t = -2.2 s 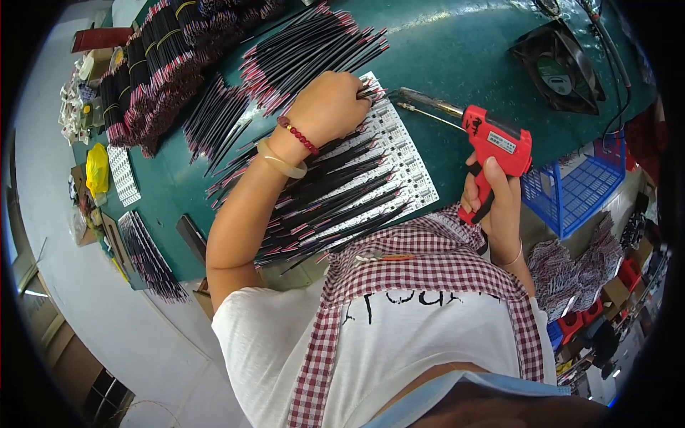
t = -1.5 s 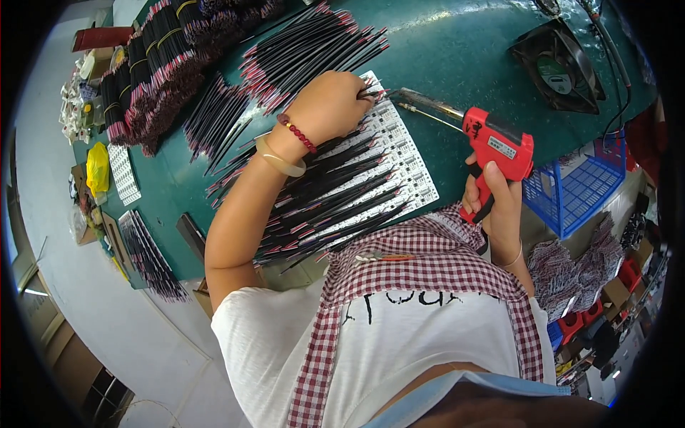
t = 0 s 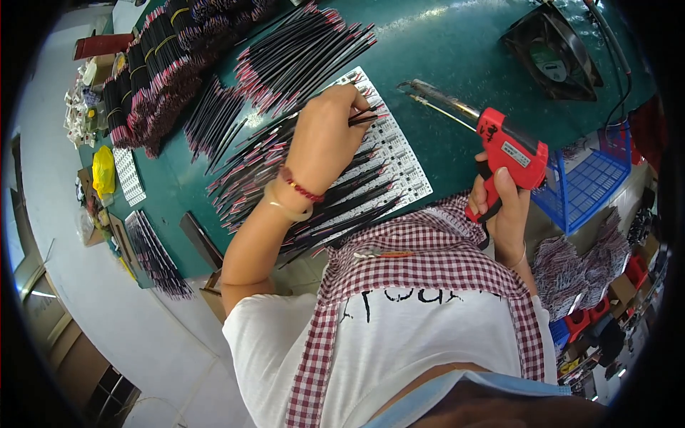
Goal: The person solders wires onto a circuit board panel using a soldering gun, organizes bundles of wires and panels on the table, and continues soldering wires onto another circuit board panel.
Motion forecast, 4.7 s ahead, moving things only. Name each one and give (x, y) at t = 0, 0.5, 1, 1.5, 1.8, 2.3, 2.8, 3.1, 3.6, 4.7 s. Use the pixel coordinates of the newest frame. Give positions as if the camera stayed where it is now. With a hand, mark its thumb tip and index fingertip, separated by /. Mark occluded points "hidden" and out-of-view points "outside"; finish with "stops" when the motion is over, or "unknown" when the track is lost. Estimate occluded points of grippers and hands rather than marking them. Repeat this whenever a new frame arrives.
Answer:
red soldering gun: (501, 140) (487, 143) (484, 142) (488, 140) (484, 141) (488, 143) (493, 145) (487, 147) (486, 149) (484, 156)
black wire with red tips: (361, 119) (360, 119) (363, 112) (365, 110) (365, 110) (364, 106) stops
right hand: (504, 164)/(483, 154) (485, 169)/(469, 162) (484, 169)/(469, 165) (486, 168)/(472, 167) (484, 169)/(471, 164) (486, 171)/(472, 161) (488, 173)/(475, 163) (485, 174)/(472, 166) (485, 177)/(473, 173) (482, 183)/(471, 176)

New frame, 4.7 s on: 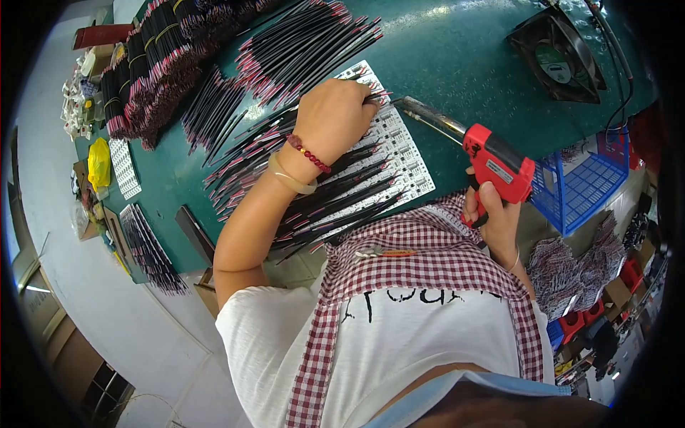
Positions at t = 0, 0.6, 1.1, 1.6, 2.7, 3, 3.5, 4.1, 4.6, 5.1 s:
red soldering gun: (486, 154) (489, 156) (517, 163) (501, 171) (487, 171) (493, 170) (488, 171) (492, 174) (490, 177) (494, 183)
black wire with red tips: (370, 97) (371, 96) (330, 90) (330, 90) (330, 90) hidden hidden hidden hidden hidden
black wire with red tips: hidden hidden (342, 78) (369, 112) (379, 116) (379, 114) stops
left hand: (373, 105)/(362, 104) (376, 104)/(363, 101) (348, 94)/(337, 88) (380, 122)/(371, 121) (385, 120)/(368, 127) stops
right hand: (484, 181)/(472, 174) (485, 184)/(474, 169) (509, 187)/(494, 170) (496, 194)/(481, 178) (480, 197)/(471, 185) (486, 196)/(475, 179) (482, 197)/(473, 184) (486, 199)/(476, 184) (483, 202)/(475, 189) (484, 208)/(477, 187)

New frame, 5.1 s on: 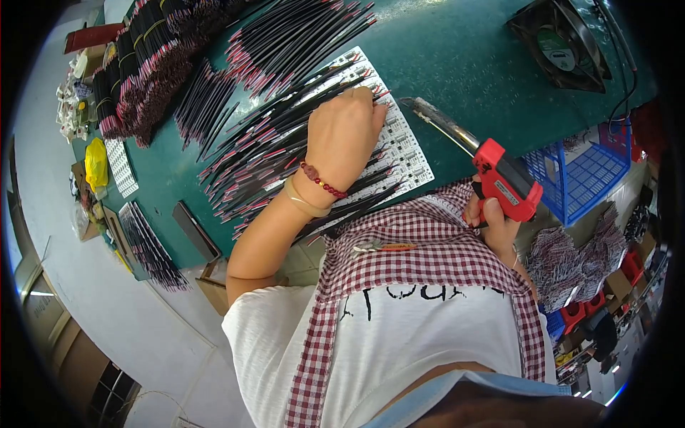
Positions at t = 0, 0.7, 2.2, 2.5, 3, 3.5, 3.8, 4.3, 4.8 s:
red soldering gun: (496, 172) (488, 174) (510, 181) (497, 179) (490, 181) (493, 179) (504, 178) (494, 179) (503, 177)
black wire with red tips: (377, 98) (379, 99) (336, 106) hidden hidden hidden hidden hidden hidden
black wire with red tips: hidden hidden (382, 133) (387, 122) (389, 121) (390, 121) (390, 121) (391, 120) hidden
right hand: (485, 198)/(477, 176) (478, 200)/(471, 183) (502, 205)/(489, 180) (491, 202)/(478, 182) (480, 205)/(473, 190) (485, 204)/(476, 186) (496, 204)/(483, 182) (488, 205)/(478, 188) (494, 203)/(483, 181)

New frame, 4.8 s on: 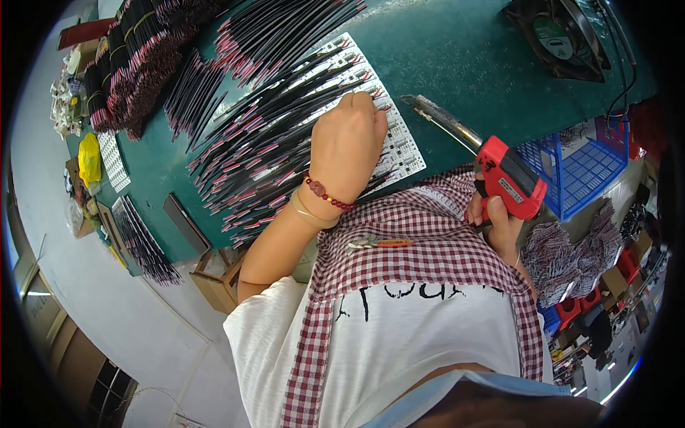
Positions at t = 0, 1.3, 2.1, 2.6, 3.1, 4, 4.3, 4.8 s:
red soldering gun: (500, 169) (488, 172) (490, 175) (491, 178) (490, 182) (530, 176) (541, 178) (557, 198)
right hand: (491, 195)/(479, 173) (483, 196)/(472, 181) (484, 198)/(472, 182) (484, 201)/(472, 183) (481, 206)/(471, 184) (524, 199)/(505, 169) (532, 197)/(515, 168) (546, 218)/(532, 186)

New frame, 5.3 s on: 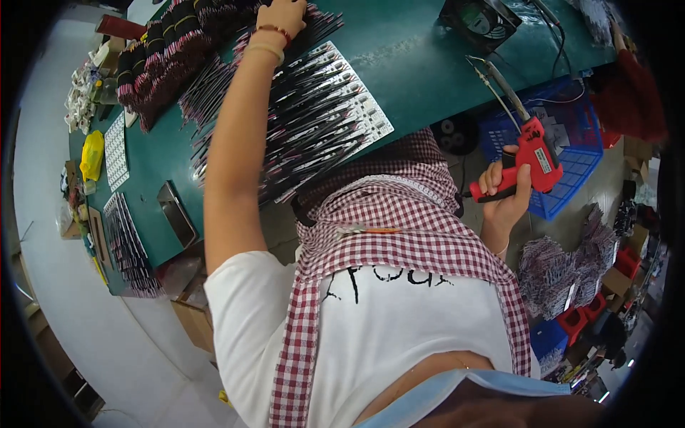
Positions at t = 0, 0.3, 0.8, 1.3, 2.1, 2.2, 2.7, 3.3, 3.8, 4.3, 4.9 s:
red soldering gun: (532, 150) (528, 150) (519, 134) (495, 134) (462, 139) (459, 140) (461, 144) (471, 139) (459, 145) stops
black wire with red tips: hidden hidden outside (349, 116) (364, 113) (364, 113) (365, 116) (365, 116) (364, 109) stops
left hand: (300, 22)/(300, 12) (295, 8)/(290, 1) outside (354, 110)/(346, 110) (365, 109)/(351, 118) (364, 109)/(350, 119) (361, 107)/(350, 119) (362, 107)/(351, 119) (364, 108)/(350, 115) stops
right hand: (531, 167)/(510, 147) (526, 164)/(506, 147) (517, 148)/(496, 134) (497, 151)/(475, 142) (462, 158)/(448, 152) (459, 159)/(446, 152) (456, 163)/(448, 157) (466, 157)/(454, 149) (458, 163)/(449, 159) stops

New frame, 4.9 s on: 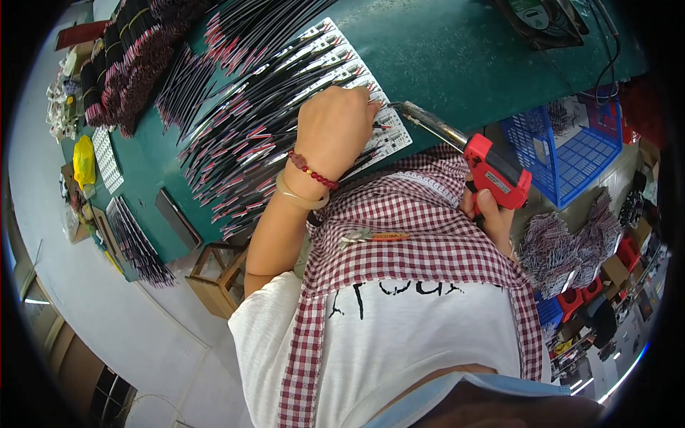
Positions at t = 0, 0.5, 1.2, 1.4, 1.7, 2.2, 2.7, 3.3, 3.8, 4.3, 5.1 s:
red soldering gun: (486, 165) (483, 169) (509, 169) (511, 167) (498, 172) (484, 176) (485, 176) (493, 177) (493, 180) (498, 181) (488, 183)
black wire with red tips: hidden hidden hidden (229, 150) (372, 126) (379, 121) (381, 121) stops
left hand: (376, 104)/(357, 109) (377, 104)/(358, 107) (329, 144)/(328, 132) (238, 147)/(245, 141) (379, 126)/(372, 126) (381, 125)/(369, 127) stops
right hand: (482, 189)/(470, 175) (476, 192)/(469, 179) (503, 193)/(487, 168) (505, 190)/(488, 165) (494, 195)/(479, 173) (476, 201)/(471, 181) (475, 202)/(473, 180) (488, 201)/(477, 184) (482, 203)/(477, 186) (491, 204)/(480, 185) (479, 206)/(473, 190)

